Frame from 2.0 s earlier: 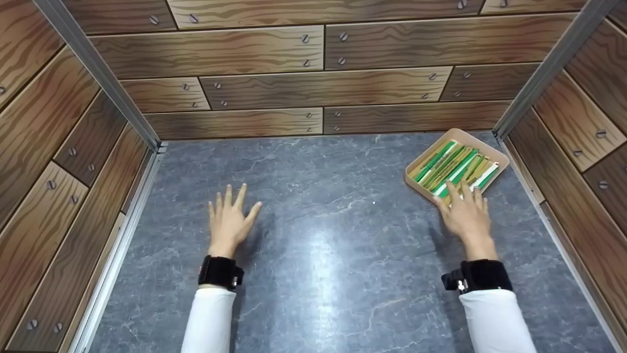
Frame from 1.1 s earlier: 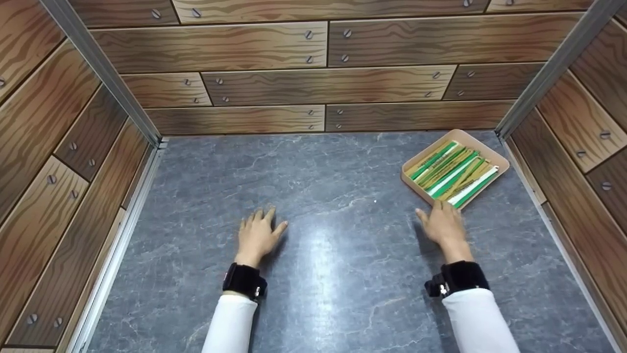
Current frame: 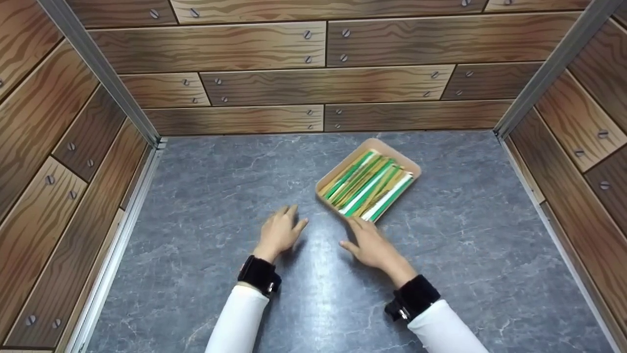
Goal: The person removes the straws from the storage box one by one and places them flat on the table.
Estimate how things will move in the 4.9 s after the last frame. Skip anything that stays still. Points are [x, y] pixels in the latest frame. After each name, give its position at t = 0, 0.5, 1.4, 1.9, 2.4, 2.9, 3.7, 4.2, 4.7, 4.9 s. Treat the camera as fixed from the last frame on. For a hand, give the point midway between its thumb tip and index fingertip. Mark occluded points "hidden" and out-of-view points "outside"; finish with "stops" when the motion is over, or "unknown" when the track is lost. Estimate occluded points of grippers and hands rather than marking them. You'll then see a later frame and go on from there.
tan plastic storage box: [368, 182] [344, 190] [334, 207] [335, 222] [326, 222] stops
brown paper-wrapped straw: hidden hidden hidden hidden hidden [343, 222] [376, 218] [422, 217] [461, 223] [464, 224]
left hand: [311, 214] [313, 209] [306, 233] [309, 219] [302, 218] stops
right hand: [352, 231] [345, 241] [374, 224] [377, 233] [360, 229] [348, 235] [383, 216] [430, 218] [465, 223] [466, 224]

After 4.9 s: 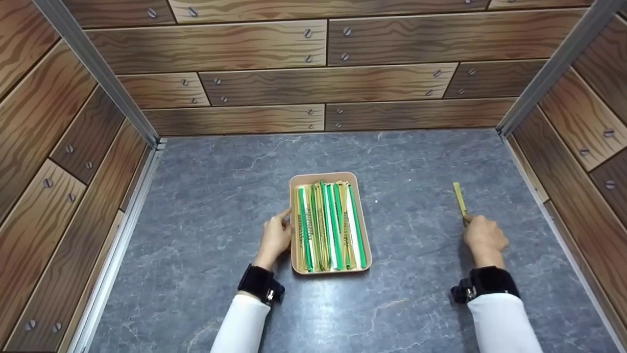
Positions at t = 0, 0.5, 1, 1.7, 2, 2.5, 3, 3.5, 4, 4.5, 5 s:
green paper-wrapped straw: [330, 225] [330, 225] [330, 225] [332, 224] [331, 221] [347, 209] [401, 206] [450, 218] [460, 225] stops
right hand: [470, 224] [395, 223] [340, 234] [344, 231] [345, 229] [357, 222] [411, 218] [457, 230] [467, 236] [470, 233] [420, 216]

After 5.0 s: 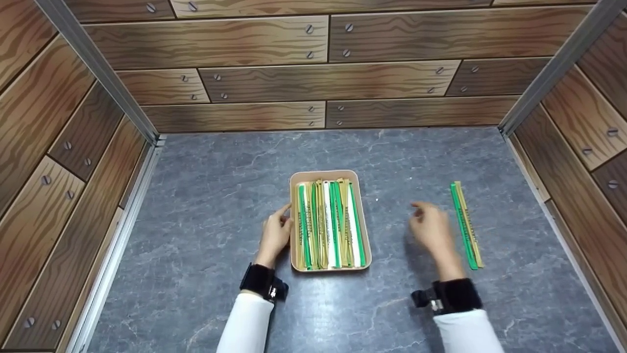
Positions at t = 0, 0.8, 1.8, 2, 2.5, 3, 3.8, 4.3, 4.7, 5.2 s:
white paper-wrapped straw: hidden hidden [348, 221] [348, 220] [355, 216] [411, 212] [475, 222] stops
right hand: [421, 214] [356, 235] [351, 233] [351, 233] [366, 221] [420, 223] [486, 233] [474, 224] [391, 221] [338, 232]

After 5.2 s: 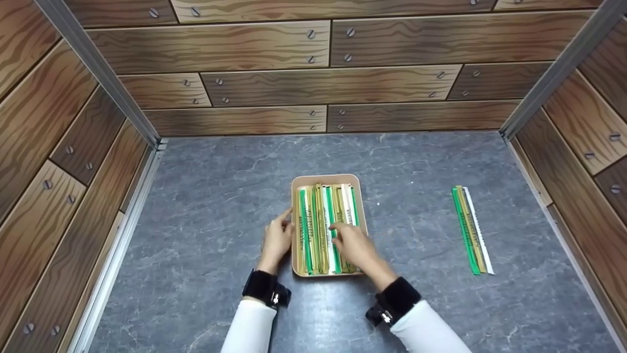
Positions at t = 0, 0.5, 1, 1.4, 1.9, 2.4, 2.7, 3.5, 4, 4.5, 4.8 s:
white paper-wrapped straw: [328, 227] [328, 227] [330, 226] [331, 225] [352, 214] [409, 206] [439, 216] [458, 229] stops
right hand: [340, 237] [333, 241] [338, 240] [342, 240] [364, 227] [419, 224] [448, 232] [464, 244] [433, 229] [356, 240] [338, 244]

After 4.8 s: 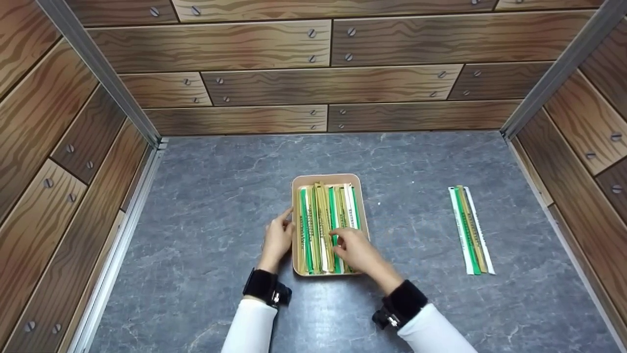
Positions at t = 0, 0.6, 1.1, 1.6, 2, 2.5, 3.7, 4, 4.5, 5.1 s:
brown paper-wrapped straw: hidden hidden hidden [337, 225] [339, 226] [374, 205] [450, 228] stops
right hand: [339, 243] [335, 246] [340, 240] [335, 242] [344, 245] [386, 218] [462, 245] [460, 240] [398, 230] [351, 241]

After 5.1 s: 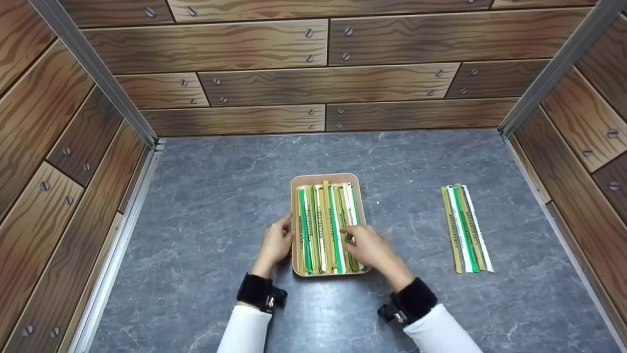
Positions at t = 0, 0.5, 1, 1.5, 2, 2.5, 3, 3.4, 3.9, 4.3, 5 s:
brown paper-wrapped straw: hidden hidden hidden hidden [341, 227] [343, 226] [395, 215] [434, 224] [443, 229] stops
right hand: [350, 241] [355, 245] [353, 244] [352, 241] [351, 241] [358, 233] [408, 229] [443, 235] [451, 239] [440, 231] [349, 240]

